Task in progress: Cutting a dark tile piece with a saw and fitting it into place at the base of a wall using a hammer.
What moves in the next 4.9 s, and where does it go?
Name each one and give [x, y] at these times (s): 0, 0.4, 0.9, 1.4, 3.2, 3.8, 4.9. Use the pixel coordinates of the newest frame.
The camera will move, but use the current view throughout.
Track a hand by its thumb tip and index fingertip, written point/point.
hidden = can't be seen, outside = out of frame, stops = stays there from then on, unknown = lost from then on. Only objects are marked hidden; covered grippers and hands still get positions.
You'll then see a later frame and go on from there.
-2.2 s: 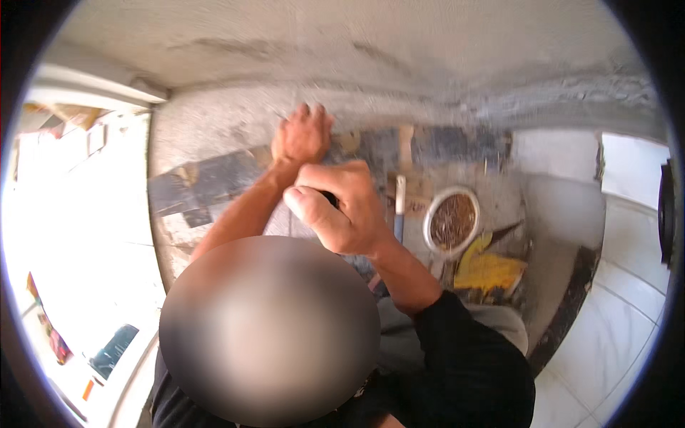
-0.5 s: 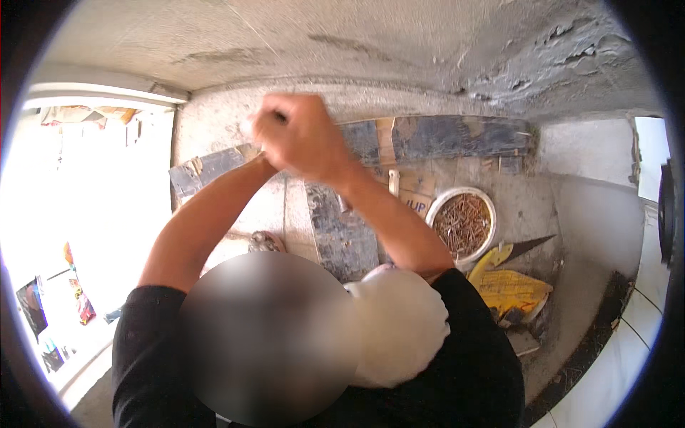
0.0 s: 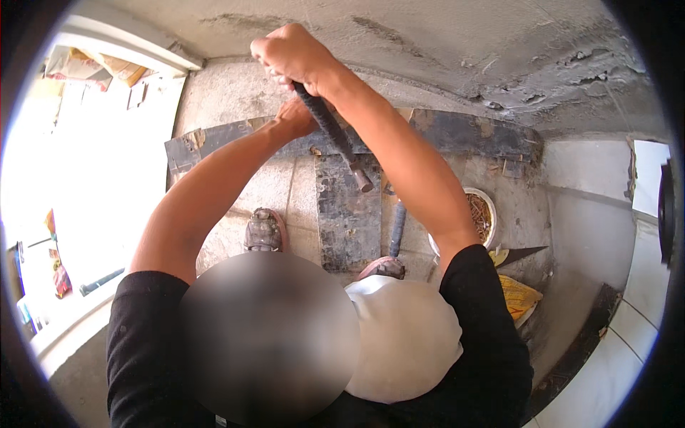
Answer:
claw hammer with black handle: [333, 131] [324, 140] [334, 133] [311, 151] [395, 232] [410, 231] [412, 182]
long dark plank: [359, 134] [351, 131] [355, 132] [348, 131] [354, 142] [370, 143] [365, 134]
left hand: [321, 116]/[324, 107] [313, 111]/[314, 101] [327, 113]/[327, 108] [328, 109]/[324, 103] [301, 126]/[294, 129] [316, 126]/[313, 126] [323, 115]/[316, 117]
right hand: [249, 54]/[261, 67] [236, 61]/[253, 76] [268, 51]/[283, 60] [250, 62]/[263, 82] [382, 244]/[389, 251] [404, 243]/[405, 254] [404, 194]/[394, 216]

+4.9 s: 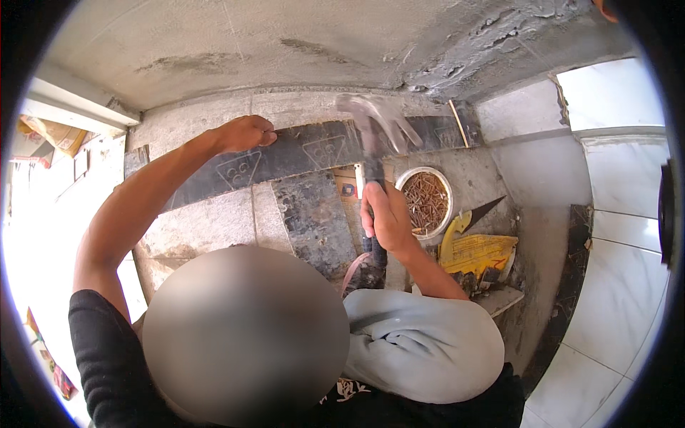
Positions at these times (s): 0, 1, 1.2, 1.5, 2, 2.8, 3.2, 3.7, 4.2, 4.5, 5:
claw hammer with black handle: [374, 174] [351, 185] [345, 177] [336, 187] [368, 164] [277, 122] [209, 178] [255, 148] [331, 112] [316, 117] [263, 135]
long dark plank: [316, 147] [299, 152] [293, 155] [279, 159] [239, 156] [227, 164] [243, 160] [242, 155] [246, 150] [247, 156] [227, 165]
left hand: [274, 138]/[267, 142] [261, 141]/[257, 143] [258, 146]/[253, 149] [249, 142]/[247, 143] [217, 176]/[225, 162] [238, 181]/[230, 140] [241, 184]/[231, 148] [241, 183]/[235, 147] [244, 184]/[237, 148] [295, 160]/[293, 139] [207, 134]/[204, 132]
right hand: [370, 186]/[366, 209] [352, 178]/[338, 206] [347, 180]/[337, 209] [339, 188]/[337, 214] [379, 190]/[365, 161] [280, 129]/[278, 125] [240, 172]/[243, 166] [239, 178]/[268, 161] [362, 57]/[378, 71] [337, 72]/[356, 83] [231, 116]/[255, 123]

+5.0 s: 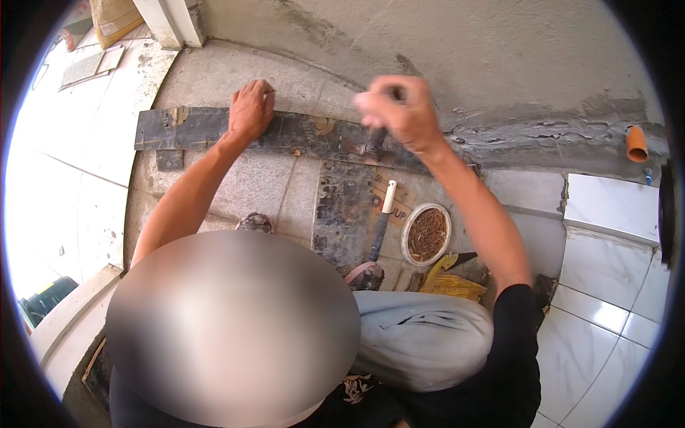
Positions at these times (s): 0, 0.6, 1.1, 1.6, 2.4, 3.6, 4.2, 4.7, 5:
claw hammer with black handle: [380, 131] [366, 109] [377, 118] [368, 121] [365, 127] [409, 146] [332, 90] [294, 114] [344, 109]
long dark plank: [312, 136] [307, 129] [319, 133] [349, 141] [343, 148] [336, 143] [319, 140] stops
left hand: [272, 94]/[270, 91] [274, 103]/[273, 99] [270, 107]/[271, 101] [315, 205]/[318, 200] [295, 160]/[318, 131] [314, 156]/[330, 125] [306, 164]/[324, 132] [308, 168]/[321, 133] [312, 164]/[331, 125]
right hand: [361, 99]/[375, 117] [339, 110]/[355, 124] [345, 126]/[365, 134] [333, 89]/[354, 105] [350, 133]/[362, 141] [387, 111]/[393, 126] [286, 89]/[301, 100] [272, 124]/[287, 131] [306, 88]/[316, 100]

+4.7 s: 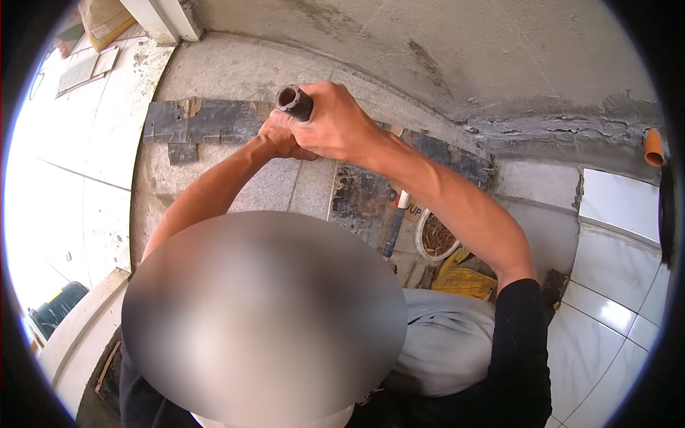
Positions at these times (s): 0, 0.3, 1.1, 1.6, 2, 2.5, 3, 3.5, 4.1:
claw hammer with black handle: [299, 107] [355, 98] [396, 136] [425, 201] [372, 139] [359, 187] [464, 165] [451, 141] [421, 269]
long dark plank: [326, 131] [331, 130] [332, 137] [331, 172] [351, 175] [458, 167] [458, 167] [458, 167] [421, 191]
left hand: [315, 160]/[328, 123] [319, 156]/[338, 114] [326, 159]/[339, 118] [326, 193]/[336, 149] [318, 201]/[324, 162] [429, 176]/[428, 159] [530, 183]/[503, 180] [350, 170]/[362, 145] [312, 191]/[328, 190]
right hand: [275, 120]/[291, 126] [310, 79]/[322, 91] [374, 110]/[375, 121] [377, 192]/[379, 194] [348, 153]/[352, 151] [356, 200]/[364, 189] [385, 176]/[386, 170] [415, 142]/[417, 159] [406, 256]/[402, 259]

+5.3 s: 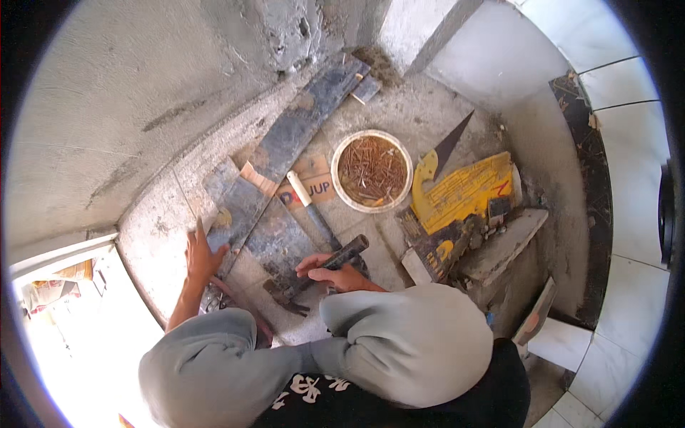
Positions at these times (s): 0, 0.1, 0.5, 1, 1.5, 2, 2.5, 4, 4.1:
claw hammer with black handle: [319, 271] [318, 267] [315, 261] [312, 250] stops
long dark plank: [252, 195] [248, 196] [205, 172] [181, 80] [153, 97] [162, 92] [162, 87] [150, 79] [150, 79]
left hand: [223, 246]/[200, 220] [222, 254]/[200, 233] [151, 233]/[141, 224] [109, 147]/[102, 138] [109, 155]/[101, 149] [105, 158]/[98, 151] [104, 156]/[95, 149] [91, 152]/[84, 143] [90, 152]/[84, 142]
right hand: [312, 276]/[303, 272] [311, 270]/[302, 263] [318, 241]/[324, 233] [331, 232]/[341, 240] outside outside outside stops

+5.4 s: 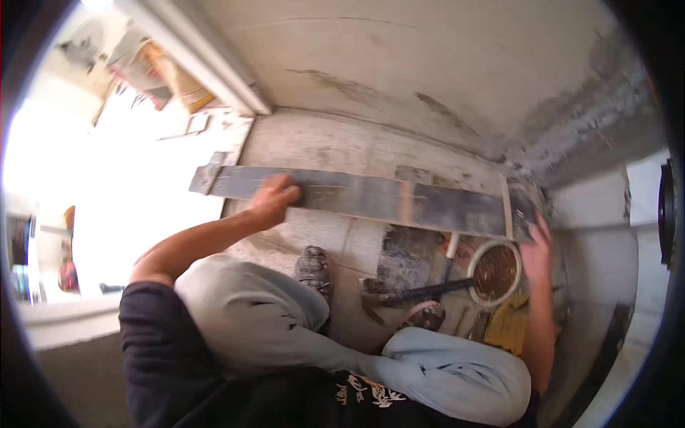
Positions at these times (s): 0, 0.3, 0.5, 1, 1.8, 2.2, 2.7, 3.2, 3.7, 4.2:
claw hammer with black handle: [420, 292] [420, 292] [420, 292] [420, 292] [420, 292] [420, 292] [413, 284] [447, 247] [557, 189] [552, 189]
long dark plank: [369, 198] [380, 184] [399, 168] [464, 64] [485, 78] [480, 79] [474, 81] [446, 70] [441, 59] [441, 64]
left hand: [282, 201]/[290, 198] [245, 181]/[256, 170] [259, 157]/[270, 148] [344, 48]/[349, 32] [379, 44]/[384, 27] [383, 49]/[387, 34] [381, 55]/[380, 41] [347, 52]/[347, 40] [346, 44]/[344, 33] [347, 48]/[349, 34]
right hand: [534, 224]/[529, 203] [496, 204]/[489, 193] [528, 190]/[512, 188] [577, 168]/[574, 171] [611, 159]/[607, 160] [596, 174]/[594, 175] [397, 293]/[400, 281] [432, 262]/[434, 263] [533, 168]/[530, 184] [534, 155]/[531, 167]

